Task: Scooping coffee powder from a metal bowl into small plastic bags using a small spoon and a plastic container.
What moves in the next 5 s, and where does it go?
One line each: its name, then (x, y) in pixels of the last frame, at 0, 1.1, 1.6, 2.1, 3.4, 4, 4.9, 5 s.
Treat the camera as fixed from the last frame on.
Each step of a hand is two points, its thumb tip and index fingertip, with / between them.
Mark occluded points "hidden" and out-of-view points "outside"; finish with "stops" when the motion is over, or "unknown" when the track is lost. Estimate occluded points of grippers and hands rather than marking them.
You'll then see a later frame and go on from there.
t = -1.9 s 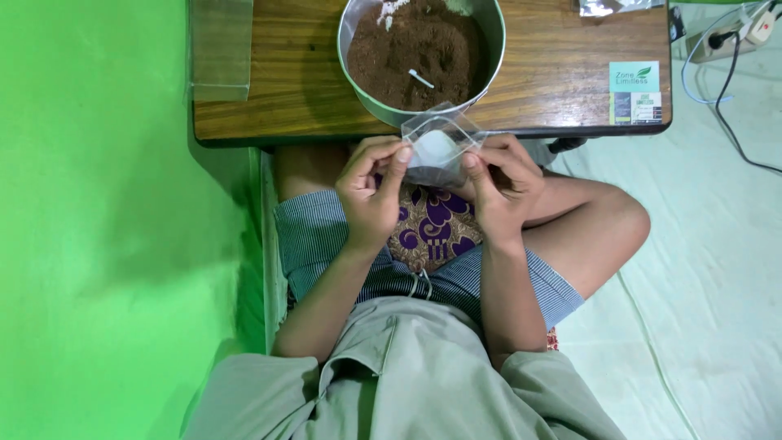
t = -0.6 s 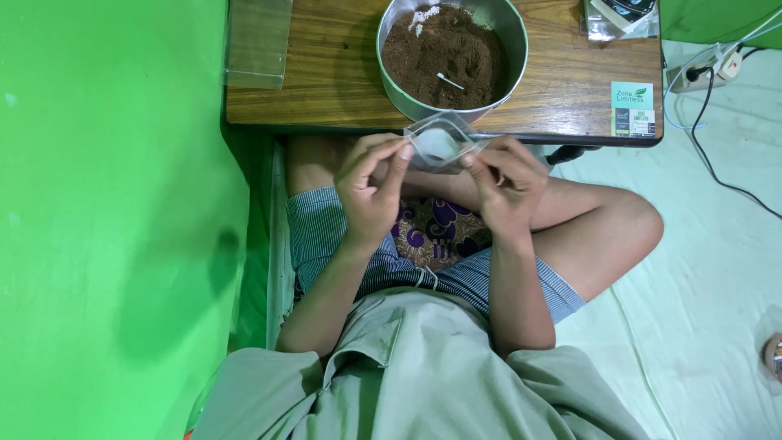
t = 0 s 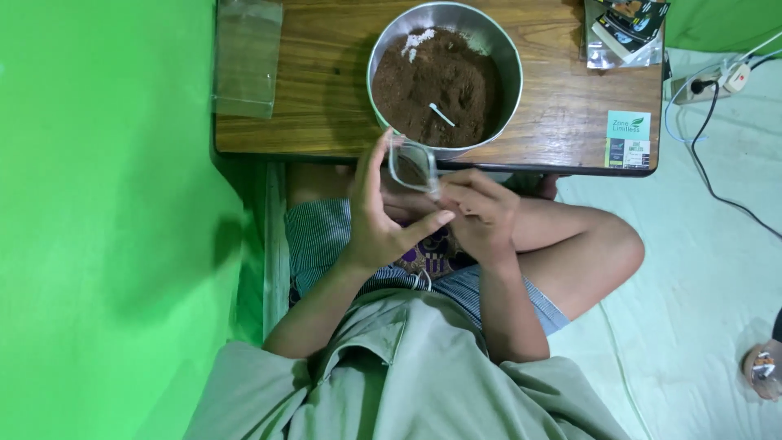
clear plastic bag with black coffee label: (413, 169) (365, 66) (373, 67) (375, 72) (369, 79) stops
small pale plastic spoon: (442, 115) (442, 64) (452, 70) (401, 58) (465, 62) (469, 52) (462, 58) (438, 59)
left hand: (452, 211)/(394, 131) (397, 94)/(359, 41) (407, 107)/(374, 44) (408, 108)/(374, 48) (409, 106)/(363, 61) (408, 104)/(364, 60) stops
right hand: (437, 183)/(436, 191) (462, 72)/(468, 63) (482, 76)/(493, 72) (429, 72)/(431, 72) (499, 70)/(512, 59) (498, 70)/(501, 62) (496, 67)/(509, 60) (474, 71)/(485, 61)

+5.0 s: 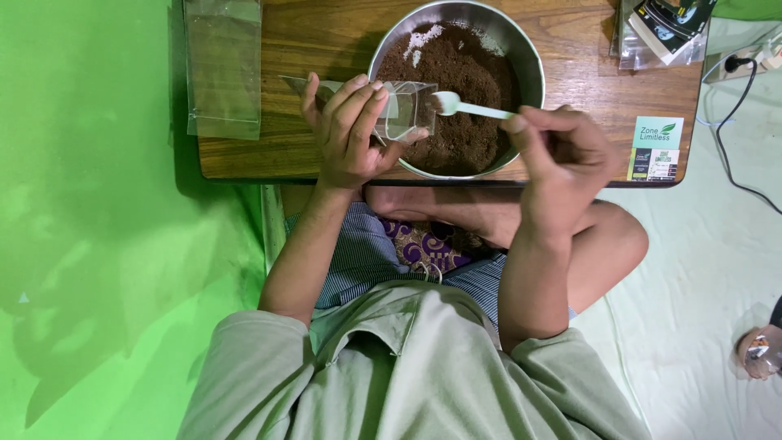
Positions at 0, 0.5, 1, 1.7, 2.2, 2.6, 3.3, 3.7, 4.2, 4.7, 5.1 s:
clear plastic bag with black coffee label: (390, 108) (390, 109) (391, 108) (390, 106) (310, 139) (307, 149) (426, 230) (407, 207) (404, 186) (386, 181) (392, 172)
small pale plastic spoon: (472, 109) (511, 109) (481, 98) (425, 113) (531, 130) (511, 141) (515, 156) (504, 169) (450, 196) (498, 145) (498, 144)
left hand: (427, 127)/(385, 92) (429, 130)/(382, 94) (431, 130)/(381, 91) (431, 127)/(383, 89) (331, 165)/(257, 108) (254, 150)/(268, 86) (447, 261)/(425, 184) (438, 210)/(403, 184) (434, 194)/(397, 171) (419, 184)/(382, 185) (424, 170)/(391, 168)
right hand: (511, 122)/(525, 115) (547, 128)/(549, 131) (503, 102)/(504, 94) (467, 130)/(458, 134) (557, 139)/(556, 133) (529, 139)/(529, 133) (551, 163)/(568, 157) (547, 177)/(563, 170) (492, 210)/(480, 213) (520, 148)/(516, 148) (520, 148)/(526, 144)

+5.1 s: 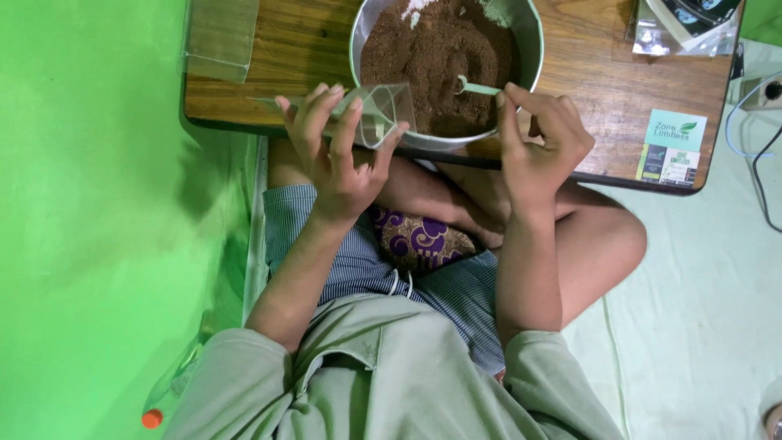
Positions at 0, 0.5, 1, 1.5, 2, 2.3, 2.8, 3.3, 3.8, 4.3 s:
clear plastic bag with black coffee label: (367, 112) (376, 111) (384, 196) (374, 213) (342, 157) (341, 142) (361, 155) (310, 21) outside outside
small pale plastic spoon: (479, 88) (486, 103) (396, 221) (521, 153) (491, 94) (486, 77) (420, 100) (531, 46) (512, 48) (532, 75)
left hand: (403, 118)/(361, 102) (406, 120)/(367, 99) (421, 209)/(374, 175) (380, 234)/(361, 160) (315, 138)/(354, 90) (311, 121)/(379, 84) (347, 138)/(405, 119) (348, 107)/outside (502, 8)/outside outside
right hand: (502, 94)/(507, 87) (518, 117)/(526, 111) (431, 249)/(418, 237) (569, 167)/(570, 165) (516, 97)/(522, 80) (520, 82)/(534, 66) (468, 94)/(467, 93) (574, 56)/(600, 36) (528, 65)/(538, 54) (565, 100)/(589, 94)

